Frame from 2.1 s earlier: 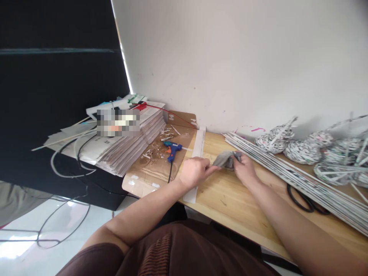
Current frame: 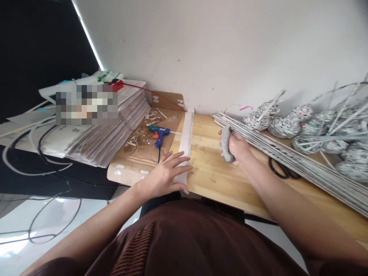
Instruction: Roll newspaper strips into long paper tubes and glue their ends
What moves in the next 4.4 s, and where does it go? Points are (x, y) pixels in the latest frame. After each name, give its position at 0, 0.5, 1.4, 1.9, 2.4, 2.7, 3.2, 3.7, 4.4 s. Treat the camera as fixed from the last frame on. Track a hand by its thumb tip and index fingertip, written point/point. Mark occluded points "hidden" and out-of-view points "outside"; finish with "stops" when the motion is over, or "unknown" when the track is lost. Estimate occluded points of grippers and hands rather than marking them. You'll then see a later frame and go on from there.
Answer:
grey cloth: (226, 144) (212, 139) (206, 139) (218, 139) stops
newspaper strip with green edge: (186, 143) (186, 143) (187, 149) (188, 145) (174, 141) (174, 140) (159, 146) (226, 142) (215, 144)
plain white newspaper strip: hidden hidden hidden hidden hidden hidden hidden (223, 142) (205, 145)
left hand: (188, 192)/(194, 166) (176, 189)/(182, 180) (175, 187)/(182, 182) (178, 164)/(169, 165) (157, 149)/(153, 149) (147, 146)/(145, 144) (119, 148)/(122, 145) (199, 153)/(201, 149) (196, 146)/(204, 138)
right hand: (222, 129)/(221, 134) (218, 139)/(216, 126) (210, 143)/(205, 139) (196, 163)/(193, 159) (194, 167)/(188, 155) (194, 166)/(188, 154) (196, 159)/(195, 145) unknown

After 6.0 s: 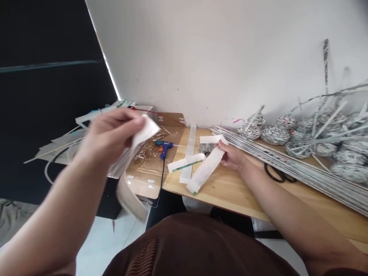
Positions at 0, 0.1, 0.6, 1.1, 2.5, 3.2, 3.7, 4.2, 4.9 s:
grey cloth: (206, 148) (206, 148) (206, 148) (206, 148) (206, 148) (206, 148) (206, 148) (210, 149) (204, 139)
newspaper strip with green edge: (202, 175) (199, 182) (201, 189) (200, 188) (165, 195) (183, 188) (187, 170) (186, 175) (179, 181)
plain white newspaper strip: (123, 182) (149, 162) (185, 154) (180, 162) stops
left hand: (124, 128)/(131, 129) (159, 122)/(160, 124) (196, 120)/(194, 118) (194, 160)/(198, 156) (105, 252)/(106, 250) (183, 167)/(188, 159) (202, 143)/(203, 143) (205, 140)/(208, 143) (204, 139)/(206, 141)
right hand: (218, 141)/(216, 147) (218, 141)/(218, 150) (217, 143)/(218, 150) (217, 143)/(217, 149) (211, 147)/(209, 147) (200, 159)/(203, 164) (200, 162)/(201, 155) (212, 152)/(212, 153) (210, 131)/(208, 136)

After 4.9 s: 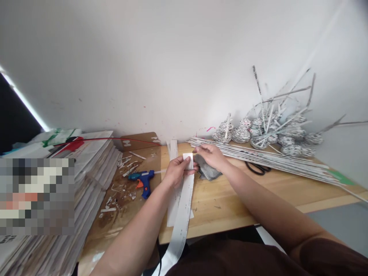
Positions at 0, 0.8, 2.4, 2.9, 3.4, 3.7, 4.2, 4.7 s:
newspaper strip with green edge: (182, 221) (183, 215) (176, 215) (175, 214) (175, 218) (176, 213) stops
left hand: (193, 157)/(195, 158) (195, 159)/(197, 161) (186, 154)/(187, 155) (188, 155)/(187, 156) (188, 154)/(189, 156) (191, 156)/(192, 158) (194, 158)/(196, 161) (194, 159)/(196, 162)
right hand: (196, 146)/(194, 151) (194, 158)/(191, 163) (196, 152)/(198, 149) unknown

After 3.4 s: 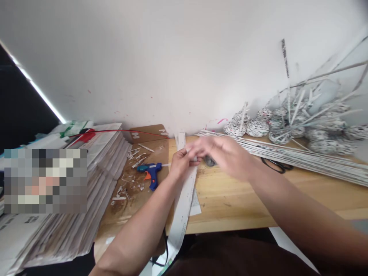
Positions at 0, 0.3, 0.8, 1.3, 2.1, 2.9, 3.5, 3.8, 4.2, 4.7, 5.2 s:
grey cloth: (210, 161) (210, 161) (210, 161) (210, 161) (210, 161) (218, 162) (224, 165) stops
left hand: (196, 149)/(197, 151) (199, 151)/(200, 152) (202, 153)/(204, 156) (203, 154)/(204, 157) (205, 157)/(205, 158) (202, 154)/(203, 156) (204, 155)/(205, 159) (207, 157)/(206, 160) stops
right hand: (199, 148)/(189, 149) (203, 148)/(199, 147) (202, 151)/(197, 155) (201, 152)/(199, 157) (202, 149)/(202, 155) (209, 155)/(211, 157) (203, 154)/(202, 160) (201, 153)/(202, 157) (201, 153)/(202, 157) (202, 153)/(201, 158) (202, 152)/(202, 154)

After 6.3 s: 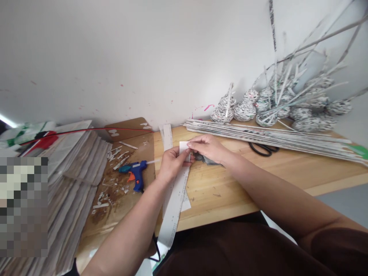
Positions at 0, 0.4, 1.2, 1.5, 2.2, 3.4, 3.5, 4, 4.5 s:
left hand: (191, 149)/(193, 151) (190, 148)/(191, 149) (192, 149)/(194, 151) (189, 147)/(191, 149) (185, 144)/(188, 148) (190, 147)/(193, 149) (190, 147)/(193, 150) (192, 149)/(195, 151) (188, 145)/(189, 144)
right hand: (187, 145)/(185, 149) (187, 142)/(187, 146) (186, 144)/(187, 148) (191, 144)/(196, 141) (196, 135)/(200, 145) (188, 140)/(187, 145) (189, 141)/(188, 144) (187, 142)/(191, 147) (189, 144)/(186, 147)

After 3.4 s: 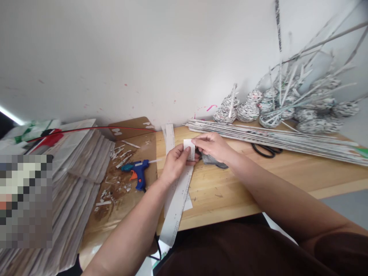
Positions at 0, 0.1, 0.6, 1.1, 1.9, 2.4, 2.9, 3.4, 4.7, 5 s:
left hand: (193, 147)/(196, 149) (193, 147)/(196, 150) (194, 149)/(197, 151) (190, 145)/(192, 144) (192, 148)/(187, 137) (193, 149)/(188, 137) (194, 149)/(190, 140) (193, 147)/(196, 150) stops
right hand: (191, 140)/(190, 144) (191, 140)/(190, 144) (190, 142)/(193, 146) (191, 144)/(188, 147) (190, 144)/(193, 152) (187, 145)/(192, 150) (190, 143)/(192, 148) (189, 140)/(195, 146) (190, 140)/(193, 145) (190, 143)/(193, 149)

